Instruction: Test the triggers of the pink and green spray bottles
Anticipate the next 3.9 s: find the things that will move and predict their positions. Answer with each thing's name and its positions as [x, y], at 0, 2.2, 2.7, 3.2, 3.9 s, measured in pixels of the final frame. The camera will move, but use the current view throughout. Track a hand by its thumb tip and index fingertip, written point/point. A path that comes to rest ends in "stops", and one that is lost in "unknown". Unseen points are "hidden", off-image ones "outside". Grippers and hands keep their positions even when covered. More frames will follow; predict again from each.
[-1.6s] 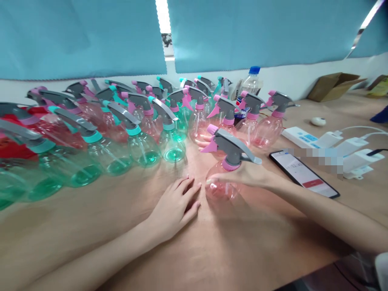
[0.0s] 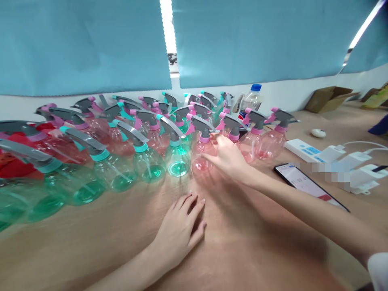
pink spray bottle: [233, 137] [245, 225] [240, 205] [238, 200] [235, 194]
left hand: [202, 222]/[206, 204] [233, 255]/[228, 196] [207, 243]/[209, 204] [207, 243]/[209, 204] [206, 240]/[211, 206]
right hand: [202, 154]/[208, 142] [229, 211]/[222, 206] [236, 197]/[251, 199] unknown

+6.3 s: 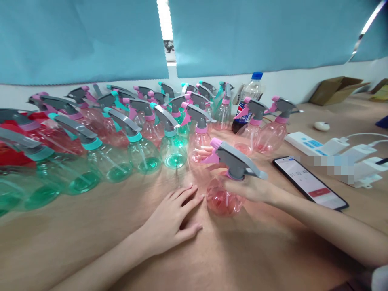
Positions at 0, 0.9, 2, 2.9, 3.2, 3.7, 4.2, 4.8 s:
right hand: [220, 177]/[231, 183] [221, 179]/[203, 168] unknown

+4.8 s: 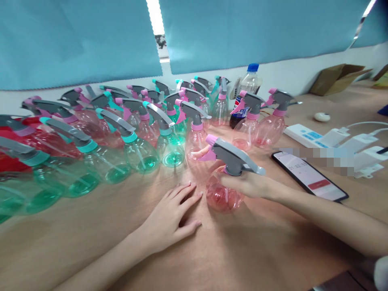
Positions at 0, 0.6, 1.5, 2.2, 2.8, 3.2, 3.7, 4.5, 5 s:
pink spray bottle: [228, 182] [227, 182] [227, 182] [228, 182] [228, 183] [228, 181] [225, 181] [232, 145] [223, 131]
right hand: [221, 176]/[217, 178] [219, 175]/[213, 178] [219, 174]/[211, 175] [217, 174]/[227, 180] [214, 173]/[209, 179] [206, 173]/[211, 169] [220, 204]/[232, 169] [229, 159]/[236, 138] [220, 143]/[227, 125]

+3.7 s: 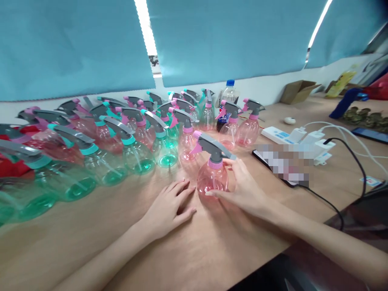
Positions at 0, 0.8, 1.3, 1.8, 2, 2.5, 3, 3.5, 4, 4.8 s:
pink spray bottle: [213, 171] [218, 144] [210, 134] stops
pink spray bottle: [231, 128] [231, 128] [231, 128] [231, 128] [231, 128] [234, 131] [229, 163] [209, 175] [202, 185] [203, 175]
left hand: [194, 208]/[196, 187] [195, 207]/[197, 188] [204, 198]/[206, 180] [213, 190]/[215, 175] [218, 185]/[221, 172] [220, 177]/[222, 168] [228, 187]/[216, 155] [218, 200]/[203, 166] [208, 212]/[198, 168] [191, 205]/[191, 184]
right hand: [210, 191]/[219, 162] [216, 156]/[221, 138] [208, 143]/[214, 128] [226, 137]/[228, 131] [232, 130]/[239, 121] [229, 136]/[236, 128] [225, 170]/[231, 158] [203, 180]/[199, 154] [197, 179]/[194, 176] [198, 167]/[196, 164]

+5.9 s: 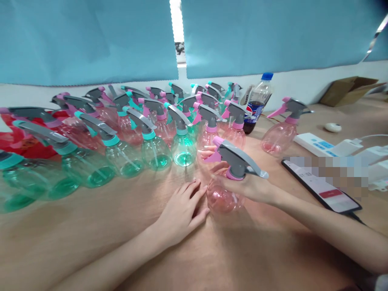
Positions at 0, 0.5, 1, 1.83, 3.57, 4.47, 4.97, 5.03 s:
right hand: [214, 177]/[215, 176] [217, 176]/[209, 169] [219, 175]/[222, 179] [221, 178]/[203, 158] unknown

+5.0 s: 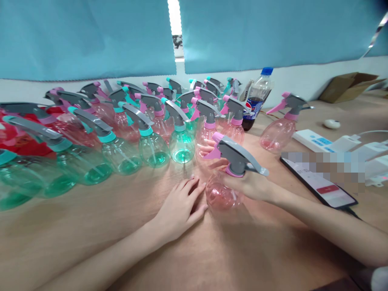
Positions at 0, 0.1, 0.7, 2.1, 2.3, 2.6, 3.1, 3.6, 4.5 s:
right hand: [216, 175]/[203, 148] [215, 175]/[202, 148] [219, 173]/[220, 173] [216, 174]/[204, 153] [215, 174]/[204, 153] [217, 173]/[206, 157] [220, 172]/[212, 164] [223, 169]/[222, 171] [220, 168]/[204, 155]

